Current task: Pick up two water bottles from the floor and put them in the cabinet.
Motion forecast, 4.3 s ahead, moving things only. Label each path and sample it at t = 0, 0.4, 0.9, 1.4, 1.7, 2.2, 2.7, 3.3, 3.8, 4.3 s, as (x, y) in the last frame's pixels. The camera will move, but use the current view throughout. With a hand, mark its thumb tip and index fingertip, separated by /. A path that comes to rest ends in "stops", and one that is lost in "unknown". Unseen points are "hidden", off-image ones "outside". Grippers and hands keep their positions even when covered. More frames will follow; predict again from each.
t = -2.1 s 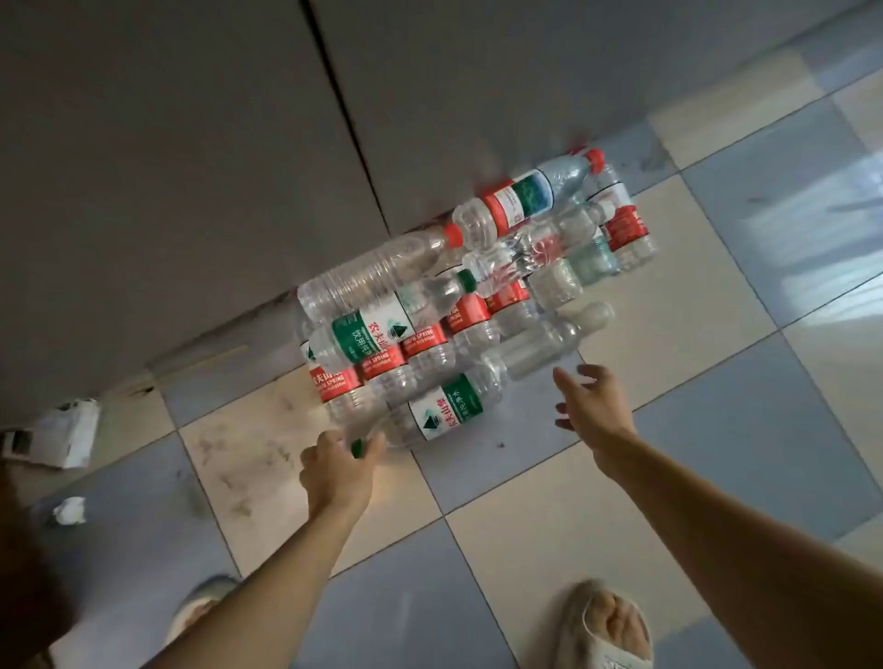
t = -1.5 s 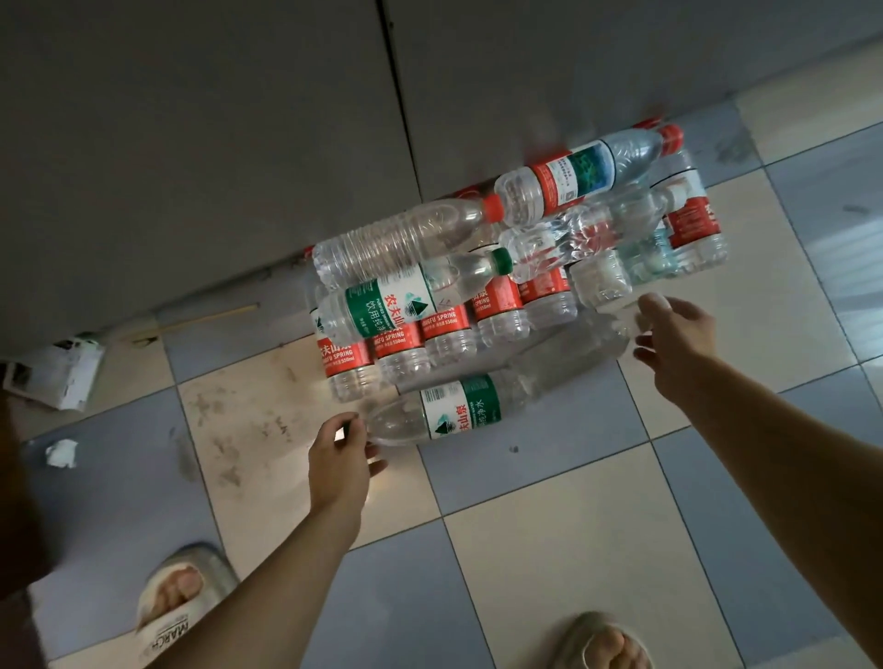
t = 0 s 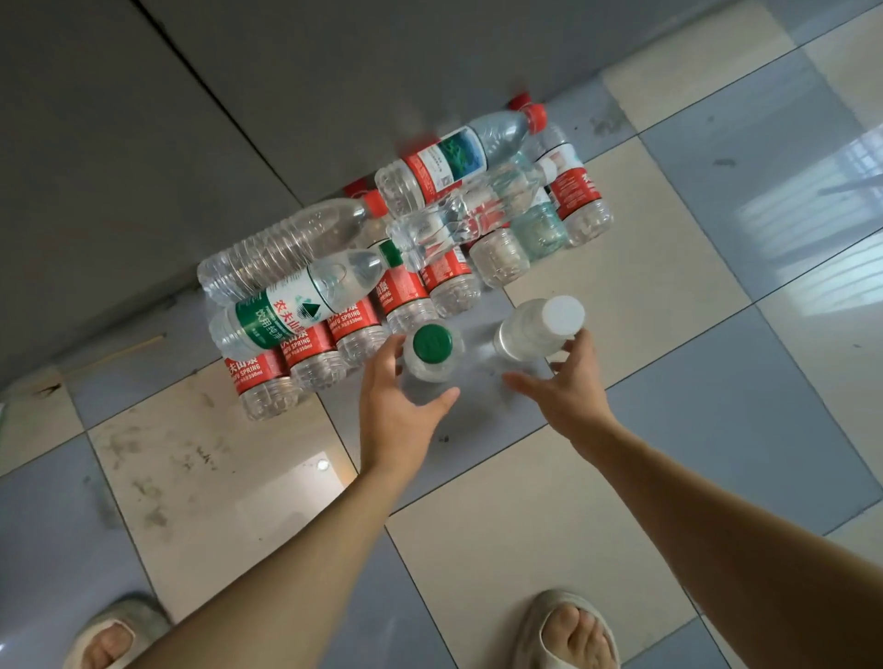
green-label water bottle: (432, 353) (426, 357) (229, 174) hidden hidden hidden hidden hidden hidden hidden
clear bottle with wide white cap: (531, 331) (523, 324) (597, 193) hidden hidden hidden hidden hidden hidden hidden
left hand: (459, 391)/(412, 336) (456, 377)/(418, 337) (375, 260)/(267, 183) unknown
right hand: (503, 375)/(557, 321) (482, 358)/(508, 321) (459, 325)/(545, 195) unknown

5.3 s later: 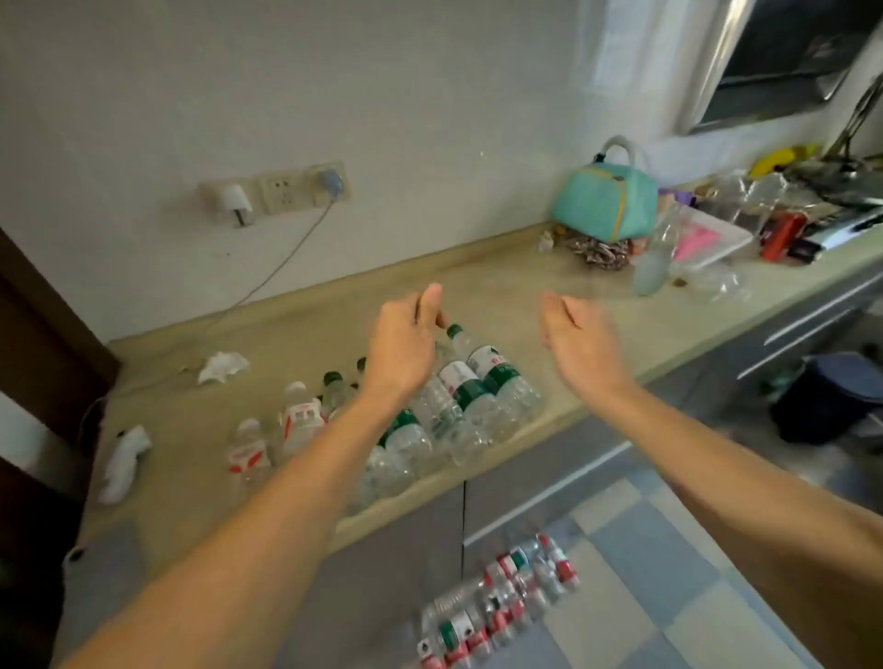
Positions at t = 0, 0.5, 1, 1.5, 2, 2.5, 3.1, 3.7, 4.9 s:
green-label water bottle: (455, 630) (455, 630) (455, 630) (456, 638) (466, 638) (547, 632) (556, 633) (548, 639) (510, 564)
clear square bottle with white cap: hidden (528, 591) (528, 591) (529, 591) (530, 597) (574, 617) (586, 617) (583, 616) (568, 549)
left hand: (432, 282)/(444, 328) (483, 559)/(488, 585) (497, 606)/(499, 606) (501, 619)/(490, 598) (501, 619)/(496, 595) (550, 622)/(547, 603) (567, 637)/(553, 608) (565, 654)/(543, 628) (538, 597)/(511, 568)
right hand: (547, 291)/(555, 343) (580, 572)/(570, 582) (572, 591)/(570, 588) (550, 572)/(547, 574) (549, 570)/(548, 574) (569, 604)/(565, 594) (587, 628)/(573, 588) (579, 639)/(574, 616) (555, 584)/(559, 551)

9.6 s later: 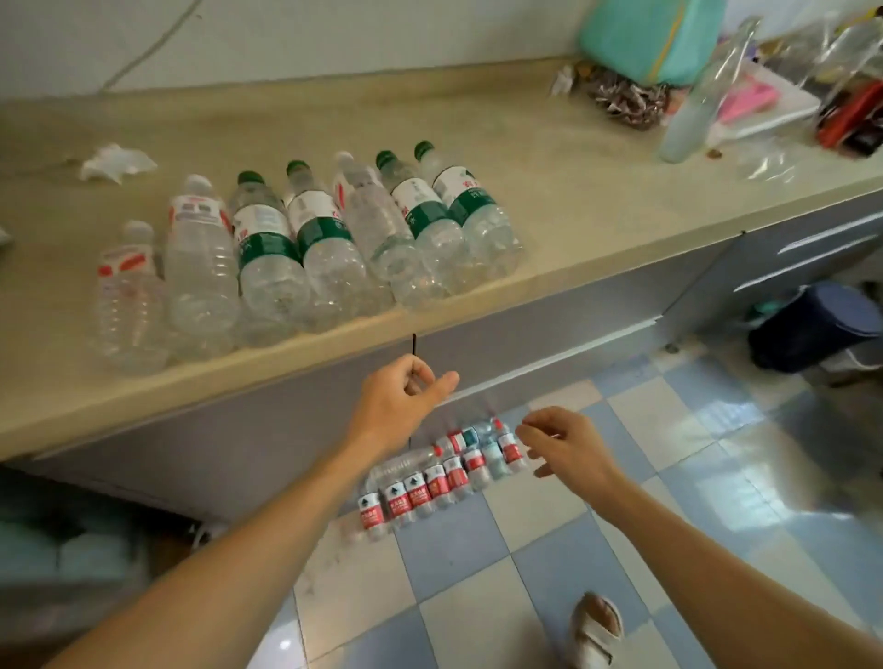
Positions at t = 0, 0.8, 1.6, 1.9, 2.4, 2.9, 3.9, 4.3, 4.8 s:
unlabeled ribbed bottle with red cap: (400, 466) (400, 466) (403, 476) (410, 498) (409, 508) (443, 504) (463, 519) (457, 517) (446, 503)
red-cap bottle with landscape picture label: (466, 439) (466, 439) (470, 445) (483, 463) (481, 468) (492, 486) (503, 506) (503, 502) (506, 489)
left hand: (454, 375)/(430, 391) (466, 479)/(445, 468) (435, 488)/(422, 471) (439, 494)/(431, 471) (439, 506)/(434, 483) (462, 509)/(446, 491) (479, 534)/(457, 509) (474, 524)/(455, 511) (471, 509)/(451, 499)
right hand: (521, 430)/(520, 431) (518, 479)/(518, 463) (464, 476)/(460, 448) (493, 467)/(493, 438) (506, 482)/(501, 456) (495, 492)/(497, 473) (500, 534)/(516, 501) (490, 517)/(496, 502) (492, 509)/(500, 493)

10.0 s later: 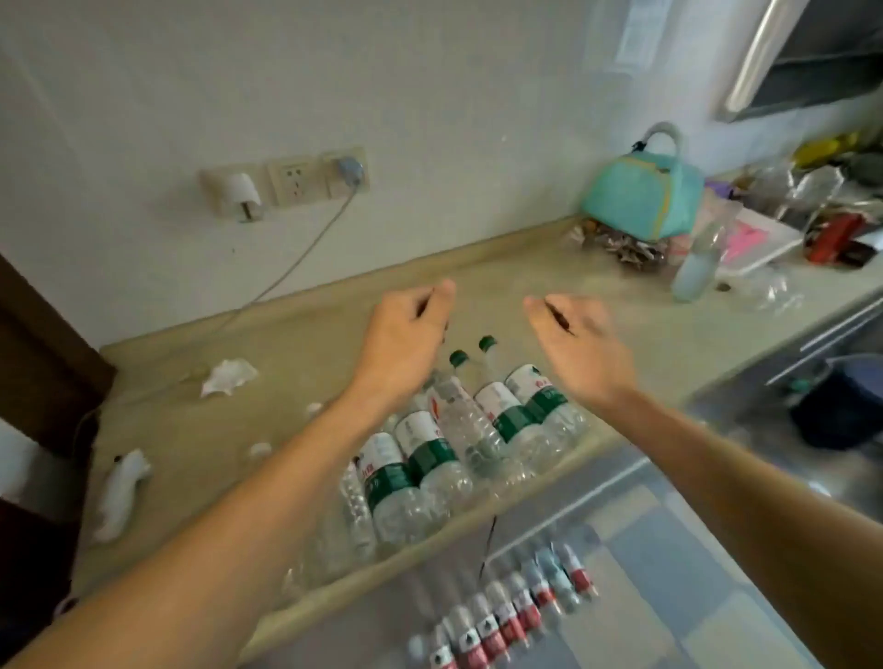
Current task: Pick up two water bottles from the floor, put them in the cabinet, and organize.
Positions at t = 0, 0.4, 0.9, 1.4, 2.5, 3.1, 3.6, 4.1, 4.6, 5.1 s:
red-label water bottle: (441, 652) (441, 652) (444, 663) (445, 668) outside outside (449, 662) (445, 663) (445, 665) (473, 648)
red-label water bottle: (469, 641) (469, 641) (469, 641) (464, 654) outside outside (478, 658) (480, 654) (483, 652) (527, 628)
left hand: (450, 278)/(440, 332) (531, 547)/(543, 574) (528, 619)/(524, 624) outside/(438, 663) outside outside/(446, 664) (455, 666)/(453, 651) outside/(444, 651) outside/(445, 662) (504, 653)/(485, 644)
right hand: (530, 300)/(560, 341) (577, 553)/(575, 551) (596, 634)/(596, 621) outside/(485, 650) outside/(473, 660) outside/(469, 667) (474, 664)/(471, 651) outside/(486, 637) outside/(479, 646) (515, 655)/(523, 626)

